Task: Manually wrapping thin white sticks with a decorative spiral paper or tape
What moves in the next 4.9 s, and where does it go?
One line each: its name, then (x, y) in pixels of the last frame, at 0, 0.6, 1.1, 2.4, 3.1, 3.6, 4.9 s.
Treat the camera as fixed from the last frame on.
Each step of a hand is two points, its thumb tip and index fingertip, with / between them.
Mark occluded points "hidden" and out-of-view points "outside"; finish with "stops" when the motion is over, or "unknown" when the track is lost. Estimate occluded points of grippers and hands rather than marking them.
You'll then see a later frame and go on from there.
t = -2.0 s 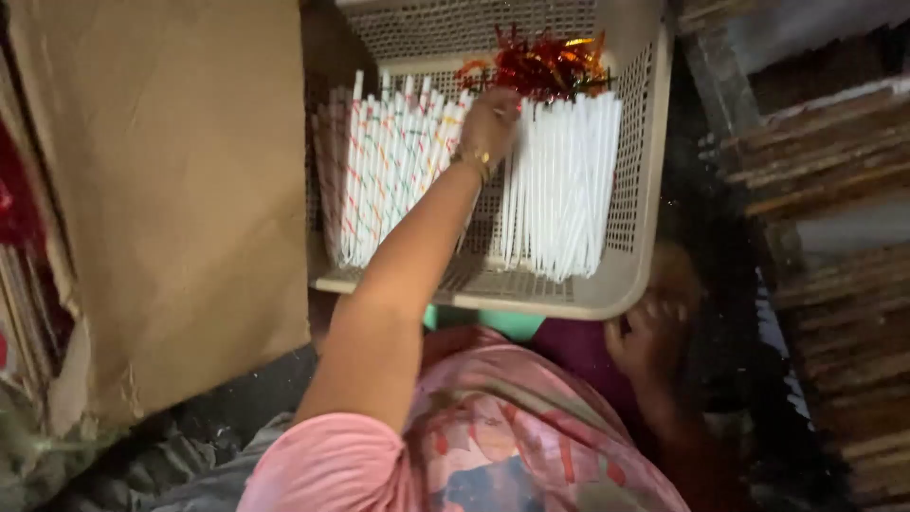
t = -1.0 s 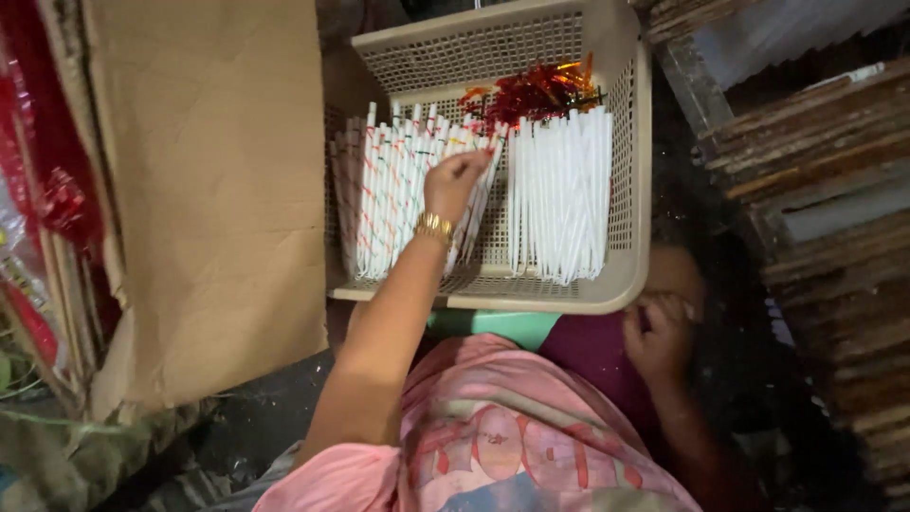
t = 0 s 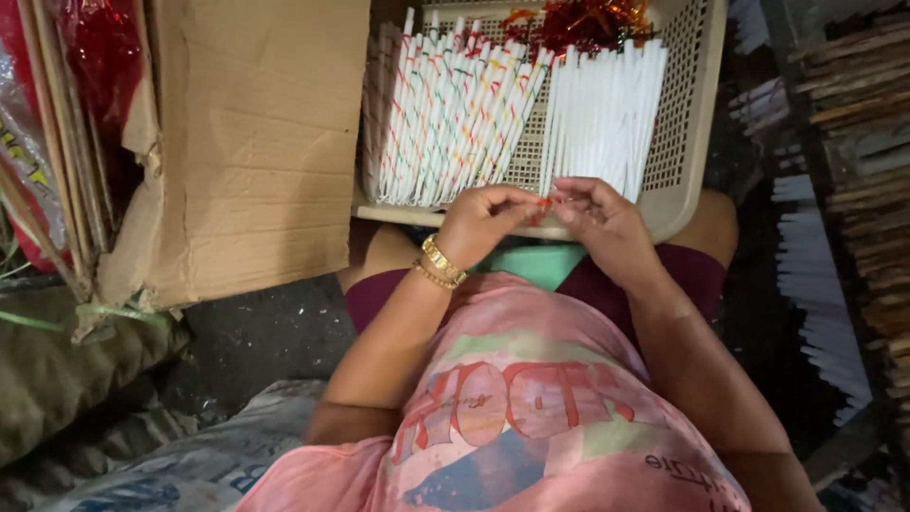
orange foil strip: (543, 208) (560, 221) (552, 205) (555, 209) (419, 131) (439, 137) hidden
left hand: (534, 211)/(540, 200) (539, 211)/(544, 187) (501, 188)/(506, 178) (520, 229)/(531, 224) (392, 125)/(402, 118) (416, 131)/(426, 122) (567, 252)/(577, 248)
right hand: (558, 211)/(559, 181) (569, 210)/(572, 201) (604, 212)/(609, 200) (649, 189)/(628, 190) (760, 268)/(747, 275) (744, 338)/(760, 363) (682, 217)/(680, 200)

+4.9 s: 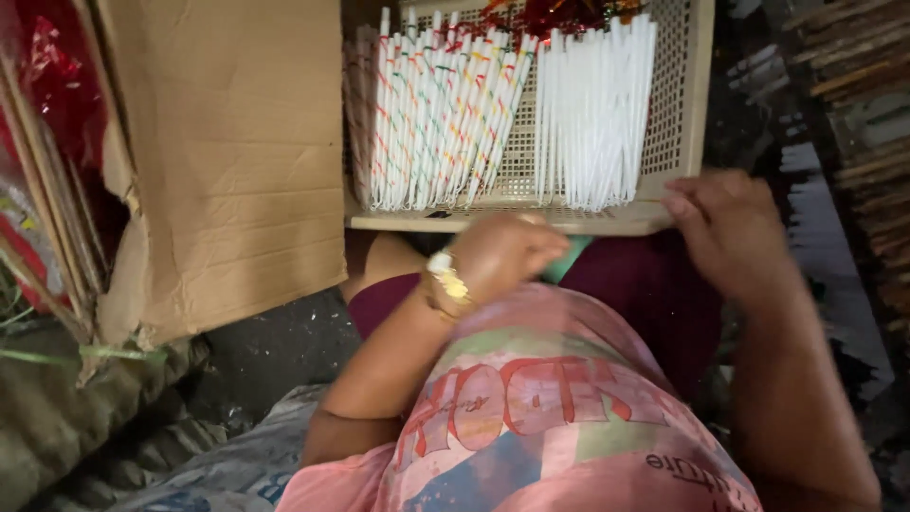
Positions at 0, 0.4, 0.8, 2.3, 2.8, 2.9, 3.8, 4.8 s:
thin white tapered stick: hidden hidden (546, 123) (572, 221) (571, 233) (561, 250) (538, 254) (512, 226)
orange foil strip: hidden (553, 228) (618, 221) (601, 217) (628, 217) (626, 220) (580, 204) (529, 190)
left hand: (559, 253)/(569, 247) (563, 238)/(559, 241) (537, 166)/(536, 164) (577, 222)/(590, 178) (577, 230)/(581, 189) (577, 224)/(583, 195) (560, 214)/(578, 178) (511, 164)/(543, 150)
right hand: (677, 205)/(674, 187) (553, 234)/(550, 214) (639, 226)/(635, 221) (596, 220)/(603, 215) (595, 199)/(606, 193) (587, 207)/(599, 200) (588, 206)/(591, 198) (560, 211)/(558, 211)

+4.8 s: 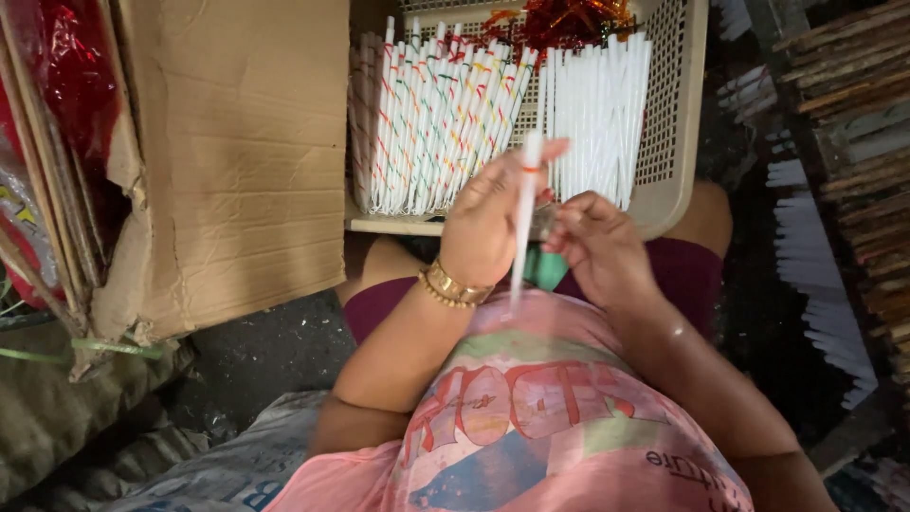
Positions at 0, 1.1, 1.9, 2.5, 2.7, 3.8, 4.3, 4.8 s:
thin white tapered stick: (523, 225) (565, 234) (520, 307) (542, 255) (533, 242) (490, 297) (500, 304) (505, 302)
orange foil strip: (537, 192) (527, 192) (439, 313) hidden hidden (550, 294) (572, 276) (563, 273)
left hand: (523, 165)/(556, 152) (521, 218)/(526, 212) (434, 326)/(443, 318) (333, 291)/(334, 293) (337, 280)/(332, 289) (524, 282)/(528, 243) (526, 299)/(523, 259) (531, 303)/(525, 262)
right hand: (565, 214)/(563, 214) (616, 240)/(615, 240) (585, 272)/(588, 278) (582, 259)/(581, 263) (576, 254)/(570, 248) (546, 291)/(542, 289) (545, 275)/(555, 269) (545, 266)/(553, 265)

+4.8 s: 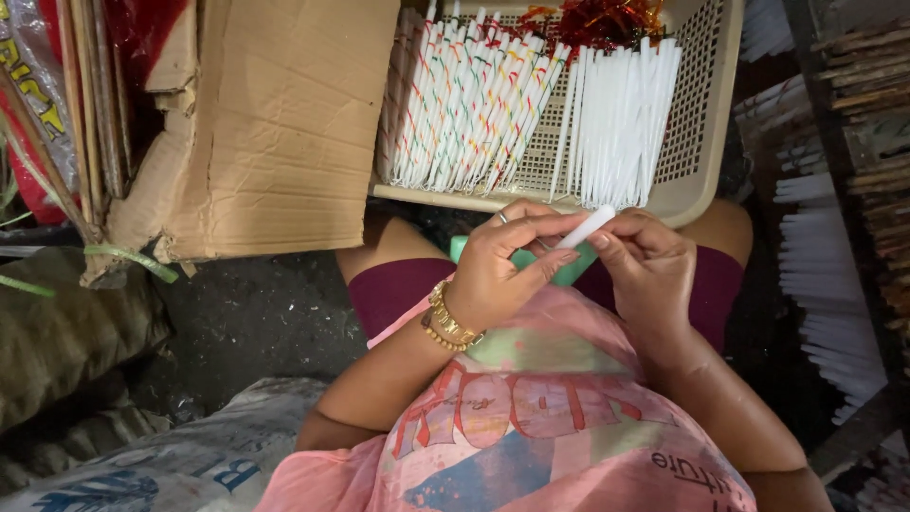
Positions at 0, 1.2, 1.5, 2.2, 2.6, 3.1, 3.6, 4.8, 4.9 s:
thin white tapered stick: (552, 253) (551, 266) (547, 251) (540, 253) (540, 253) (509, 230) (541, 193) (524, 135) (517, 140)
orange foil strip: (603, 239) (587, 251) (583, 234) (573, 227) (569, 226) (509, 212) (542, 182) (522, 129) (515, 135)
left hand: (579, 255)/(578, 213) (582, 273)/(588, 228) (569, 243)/(582, 204) (556, 238)/(568, 205) (554, 228)/(570, 196) (498, 146)/(528, 113) (540, 179)/(538, 147) (558, 217)/(548, 172) (550, 209)/(542, 166)
right hand: (587, 230)/(592, 232) (585, 248)/(595, 252) (589, 239)/(586, 242) (587, 229)/(582, 230) (580, 229)/(575, 230) (539, 235)/(531, 238) (553, 223)/(552, 229) (571, 212)/(569, 213) (573, 210)/(571, 211)

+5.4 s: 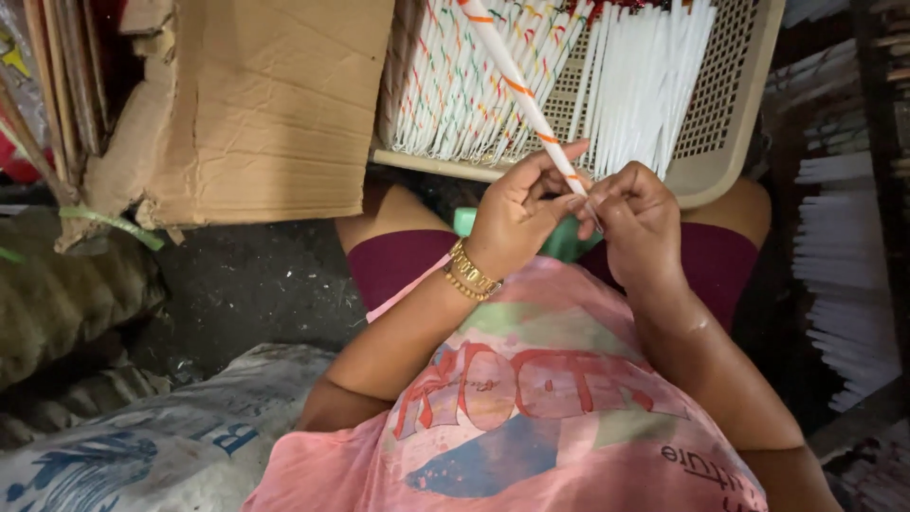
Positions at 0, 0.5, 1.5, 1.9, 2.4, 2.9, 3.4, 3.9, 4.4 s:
thin white tapered stick: (523, 97) (465, 113) (462, 122) (448, 123) (439, 142) (449, 164) (514, 103) (530, 101) (530, 101)
orange foil strip: (520, 90) (465, 113) (466, 125) (449, 123) (439, 140) (460, 168) (517, 107) (530, 101) (530, 101)
left hand: (585, 198)/(578, 142) (569, 204)/(559, 142) (574, 215)/(555, 147) (574, 212)/(552, 142) (571, 214)/(544, 138) (577, 216)/(583, 183) (555, 172)/(560, 163) (473, 194)/(466, 154) (487, 159)/(484, 118)
right hand: (595, 192)/(603, 200) (593, 195)/(582, 195) (589, 203)/(583, 200) (594, 212)/(584, 204) (587, 214)/(575, 203) (595, 210)/(593, 217) (601, 197)/(606, 207) (576, 202)/(578, 204) (583, 172)/(585, 167)

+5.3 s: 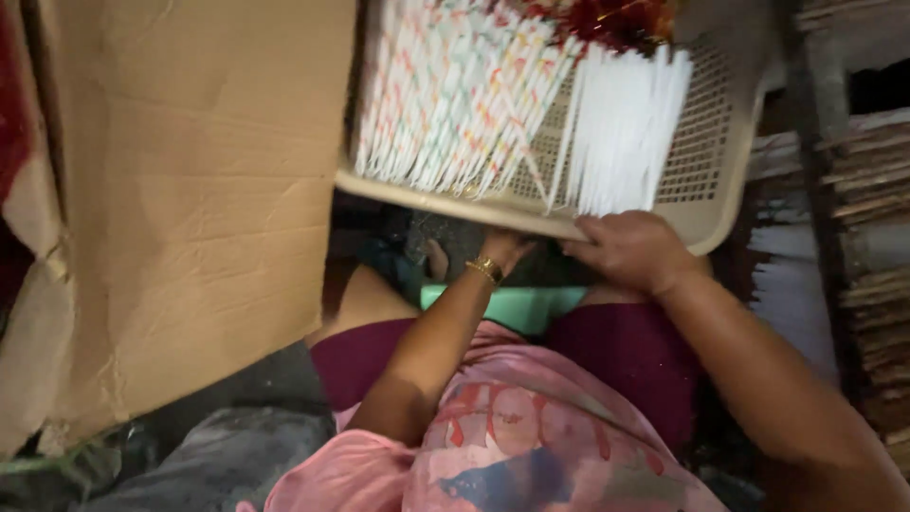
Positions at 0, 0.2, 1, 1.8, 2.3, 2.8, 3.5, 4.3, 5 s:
beige perforated plastic basket: (557, 82) (544, 86) (534, 89) (553, 94) (570, 113) (545, 132) (476, 91) (481, 54) outside
left hand: (527, 236)/(534, 222) (448, 213)/(448, 205) (457, 213)/(449, 217) (169, 255)/outside (166, 254)/(27, 207) (318, 280)/(307, 247) (384, 311)/(380, 291) (435, 273)/(426, 267) (417, 245)/(418, 228)
right hand: (583, 234)/(578, 241) (578, 234)/(569, 239) (547, 246)/(540, 244) (536, 229)/(533, 229) (527, 233)/(538, 209) (516, 237)/(525, 241) (476, 197)/(481, 200) (479, 178)/(470, 179) (505, 159)/(503, 164)

